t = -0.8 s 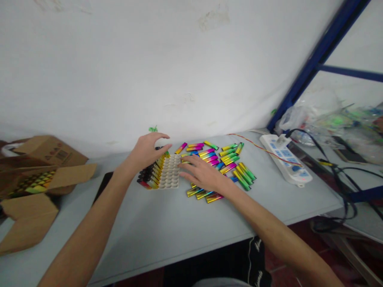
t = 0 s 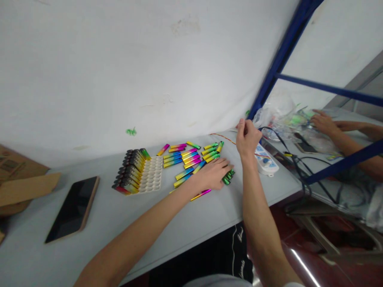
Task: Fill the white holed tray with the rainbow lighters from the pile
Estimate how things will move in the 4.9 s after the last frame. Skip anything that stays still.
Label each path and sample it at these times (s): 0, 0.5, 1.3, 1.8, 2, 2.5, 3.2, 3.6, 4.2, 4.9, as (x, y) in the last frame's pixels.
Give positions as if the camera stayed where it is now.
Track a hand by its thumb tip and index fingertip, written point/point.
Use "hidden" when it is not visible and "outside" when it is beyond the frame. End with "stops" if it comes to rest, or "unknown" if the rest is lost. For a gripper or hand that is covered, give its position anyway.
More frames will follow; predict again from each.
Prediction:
bunch of green-gold lighters: (227, 175) (234, 164) (180, 166) (172, 173) (172, 173) (172, 173) hidden hidden hidden hidden
green-gold lighter: hidden hidden hidden (148, 170) (147, 177) (148, 176) (135, 154) (139, 155) (142, 156) (143, 157)
left hand: (222, 178)/(233, 169) (232, 168)/(234, 164) (177, 172)/(182, 166) (159, 164)/(160, 174) (151, 164)/(157, 182) (152, 164)/(156, 178) (145, 154)/(144, 151) (146, 156)/(146, 155) (146, 155)/(145, 156) (153, 156)/(156, 148)
right hand: (242, 119)/(237, 130) (241, 120)/(238, 131) (223, 125)/(222, 137) (191, 144)/(197, 154) (187, 148)/(194, 156) (184, 150)/(191, 159) (154, 196)/(150, 181) (155, 192)/(151, 181) (155, 192)/(151, 181) (164, 171)/(160, 165)

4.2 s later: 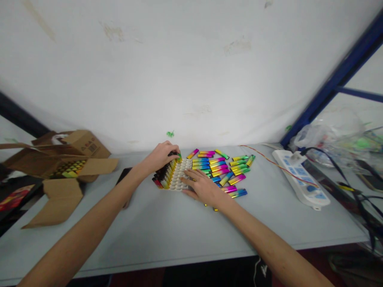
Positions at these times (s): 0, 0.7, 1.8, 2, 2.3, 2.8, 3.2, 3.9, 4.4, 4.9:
green-gold lighter: hidden hidden hidden (190, 173) (186, 173) (180, 160) (168, 149) (176, 157) (178, 158) hidden
left hand: (180, 156)/(179, 156) (186, 158)/(189, 151) unknown
right hand: (183, 191)/(180, 180) (194, 173)/(191, 167) (226, 151)/(223, 150) (224, 153)/(221, 152) (219, 155)/(217, 154) (211, 162)/(210, 161) (205, 167)/(204, 170) (188, 187)/(183, 176) (182, 194)/(179, 184) (217, 155)/(215, 153)

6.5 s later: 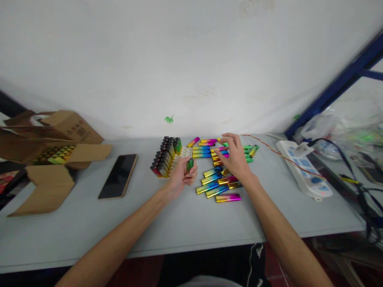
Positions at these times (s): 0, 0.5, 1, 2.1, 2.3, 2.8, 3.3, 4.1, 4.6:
green-gold lighter: (190, 166) (190, 162) (173, 145) (175, 148) stops
left hand: (193, 158)/(190, 172) (193, 150)/(196, 161) (181, 142)/(179, 140) (178, 149)/(179, 149) (179, 151)/(180, 151) (178, 150)/(179, 148) (192, 156)/(192, 150) (209, 177)/(214, 173) (209, 178)/(214, 175)
right hand: (217, 149)/(219, 143) (215, 150)/(214, 149) (214, 149)/(214, 152) (218, 149)/(217, 142) (218, 149)/(217, 143) (221, 147)/(220, 141) (232, 140)/(232, 137) (236, 142)/(240, 135) (230, 143)/(231, 141)

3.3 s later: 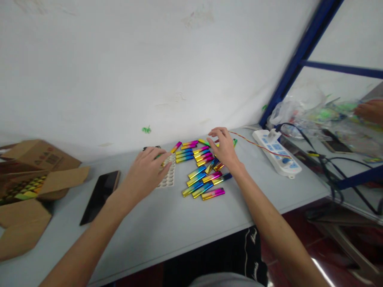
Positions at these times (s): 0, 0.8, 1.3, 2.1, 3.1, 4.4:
green-gold lighter: hidden (205, 143) (206, 140) (182, 172) (167, 170) (153, 165)
left hand: (171, 163)/(172, 157) (193, 179)/(197, 174) (192, 180)/(196, 176) (187, 171)/(189, 171) (168, 163)/(170, 177) (155, 164)/(158, 160)
right hand: (209, 139)/(208, 137) (215, 140)/(216, 134) (211, 143)/(211, 141) (187, 160)/(183, 155) (192, 153)/(194, 155) (171, 192)/(166, 177)

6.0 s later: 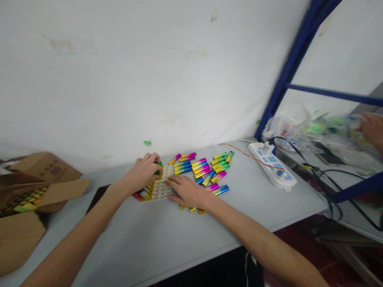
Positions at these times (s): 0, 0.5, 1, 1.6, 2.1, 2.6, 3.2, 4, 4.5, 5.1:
bunch of green-gold lighters: (220, 163) (220, 163) (222, 158) (215, 147) (179, 161) (176, 168) (191, 172) (189, 181) stops
green-gold lighter: (230, 157) (230, 157) (230, 157) (231, 156) (199, 155) hidden hidden hidden hidden hidden
left hand: (159, 173)/(163, 174) (207, 159)/(204, 158) (226, 165)/(221, 157) (216, 153)/(215, 148) (196, 160)/(191, 160) (186, 168)/(182, 168) (194, 176)/(189, 172) (182, 178)/(176, 186) (172, 177)/(178, 189) (173, 179)/(166, 195)
right hand: (166, 199)/(164, 185) (230, 141)/(229, 142) (244, 136)/(242, 137) (231, 153)/(233, 149) (201, 159)/(203, 158) (202, 154)/(202, 155) (206, 153)/(204, 155) (199, 158)/(199, 161) (188, 173)/(189, 165) (178, 187)/(175, 184)

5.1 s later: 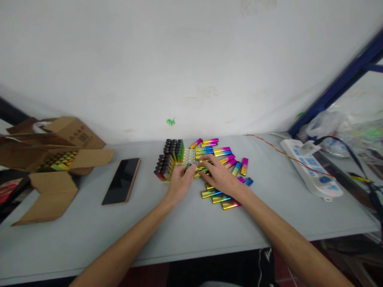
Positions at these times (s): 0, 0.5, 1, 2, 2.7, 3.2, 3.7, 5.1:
green-gold lighter: (187, 168) (190, 175) (161, 158) (172, 161) (174, 158) (175, 158) stops
left hand: (198, 164)/(189, 179) (198, 160)/(192, 177) (167, 139)/(170, 145) (179, 159)/(179, 157) (179, 157)/(180, 150) (181, 153)/(180, 148) (204, 173)/(206, 169) (190, 157)/(189, 172)
right hand: (200, 172)/(197, 169) (200, 170)/(198, 166) (204, 163)/(204, 165) (186, 185)/(186, 172) (186, 183)/(189, 173) (190, 176)/(192, 166) (231, 143)/(229, 145) (218, 155)/(218, 151)

